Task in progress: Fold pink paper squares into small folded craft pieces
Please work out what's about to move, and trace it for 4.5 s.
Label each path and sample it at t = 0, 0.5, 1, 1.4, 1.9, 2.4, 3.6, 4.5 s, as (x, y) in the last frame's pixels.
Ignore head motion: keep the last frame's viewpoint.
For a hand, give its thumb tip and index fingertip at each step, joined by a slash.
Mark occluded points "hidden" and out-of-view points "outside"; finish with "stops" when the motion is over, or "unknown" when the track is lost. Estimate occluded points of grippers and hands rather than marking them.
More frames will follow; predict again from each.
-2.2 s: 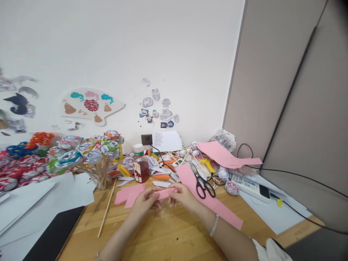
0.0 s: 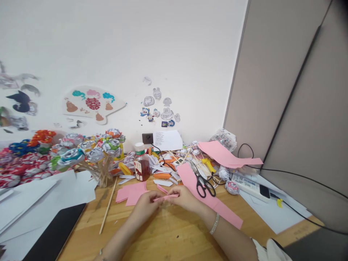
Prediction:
narrow folded pink paper strip: (166, 197) (167, 197) (165, 195) (166, 194) (166, 193) (167, 193) (165, 191) (165, 186)
left hand: (164, 199)/(165, 204) (166, 200)/(164, 208) (165, 197)/(161, 207) (165, 197)/(161, 207) (164, 196)/(160, 206) (164, 196)/(161, 206) (164, 194)/(160, 205) (158, 187)/(157, 190)
right hand: (165, 198)/(165, 199) (166, 200)/(168, 203) (169, 194)/(168, 197) (172, 190)/(170, 193) (173, 187)/(171, 193) (173, 186)/(172, 192) (173, 184)/(172, 190) (174, 183)/(173, 189)

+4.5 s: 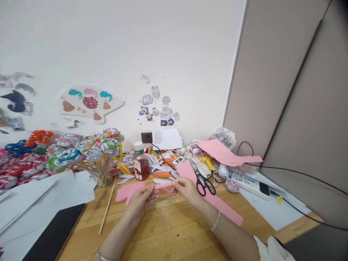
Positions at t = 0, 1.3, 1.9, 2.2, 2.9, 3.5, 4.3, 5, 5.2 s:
narrow folded pink paper strip: (164, 186) (173, 190) (174, 189) (173, 189) (174, 189) (170, 189) (169, 192) (166, 194) (166, 195)
left hand: (157, 186)/(157, 190) (165, 190)/(165, 198) (168, 193)/(167, 202) (168, 194)/(168, 202) (167, 194)/(168, 202) (165, 193)/(163, 211) (167, 195)/(164, 211) (169, 196)/(163, 210) (169, 196)/(167, 207)
right hand: (173, 182)/(172, 188) (166, 193)/(165, 197) (167, 194)/(167, 196) (166, 193)/(170, 199) (168, 192)/(167, 196) (170, 188)/(168, 198) (171, 186)/(170, 204) (167, 189)/(169, 199) (166, 194)/(169, 203)

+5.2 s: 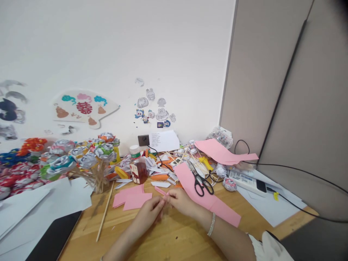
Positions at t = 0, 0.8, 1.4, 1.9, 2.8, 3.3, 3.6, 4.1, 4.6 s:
narrow folded pink paper strip: (164, 198) (164, 197) (164, 198) (162, 194) (157, 197) (156, 195) (154, 194) (154, 195) (156, 199)
left hand: (167, 198)/(166, 210) (166, 197)/(162, 209) (166, 199)/(161, 211) (160, 196)/(156, 207) (153, 189)/(152, 198) (162, 194)/(159, 202) (163, 194)/(159, 205) (162, 192)/(158, 207) (155, 188)/(158, 204)
right hand: (164, 197)/(168, 205) (166, 193)/(165, 203) (166, 195)/(164, 200) (170, 188)/(172, 196) (163, 205)/(163, 205) (162, 206)/(162, 209) (163, 203)/(167, 213) (162, 203)/(165, 214) (164, 206)/(165, 217)

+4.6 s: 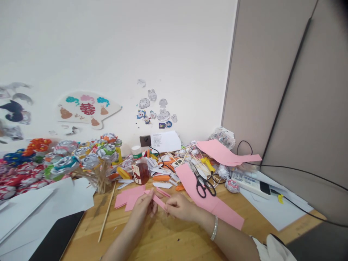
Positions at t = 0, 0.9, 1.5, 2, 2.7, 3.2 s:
narrow folded pink paper strip: (158, 200) (156, 199) (154, 198) (159, 193) (158, 198) (159, 200)
left hand: (157, 189)/(159, 205) (149, 186)/(159, 193) (145, 185)/(157, 191) (155, 190)/(159, 193) (157, 190)/(155, 203) (158, 191)/(158, 205)
right hand: (165, 207)/(166, 218) (165, 203)/(167, 214) (164, 201)/(166, 212) (165, 194)/(169, 205) (163, 201)/(168, 211) (162, 203)/(167, 216)

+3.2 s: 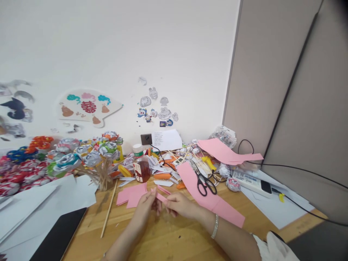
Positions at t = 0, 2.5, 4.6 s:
narrow folded pink paper strip: (161, 197) (169, 189) hidden
pink paper square: (136, 199) hidden (166, 201)
right hand: (163, 200)/(169, 213) (174, 192)/(175, 195) (166, 201)/(166, 188)

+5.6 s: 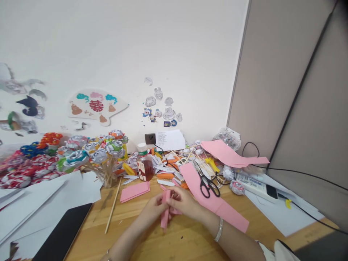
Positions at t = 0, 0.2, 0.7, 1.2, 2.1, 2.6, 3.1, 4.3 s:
left hand: (174, 200)/(176, 200) (175, 202)/(177, 205) (174, 200)/(173, 209) (175, 200)/(175, 209) (178, 205)/(180, 211) (178, 209)/(182, 208) (177, 208)/(181, 209) (175, 199)/(179, 208)
right hand: (167, 202)/(165, 190) (169, 196)/(168, 196) (171, 192)/(174, 194) (171, 193)/(173, 194) (171, 191)/(174, 194) (172, 191)/(175, 193) (172, 191)/(175, 193) (171, 193)/(175, 197)

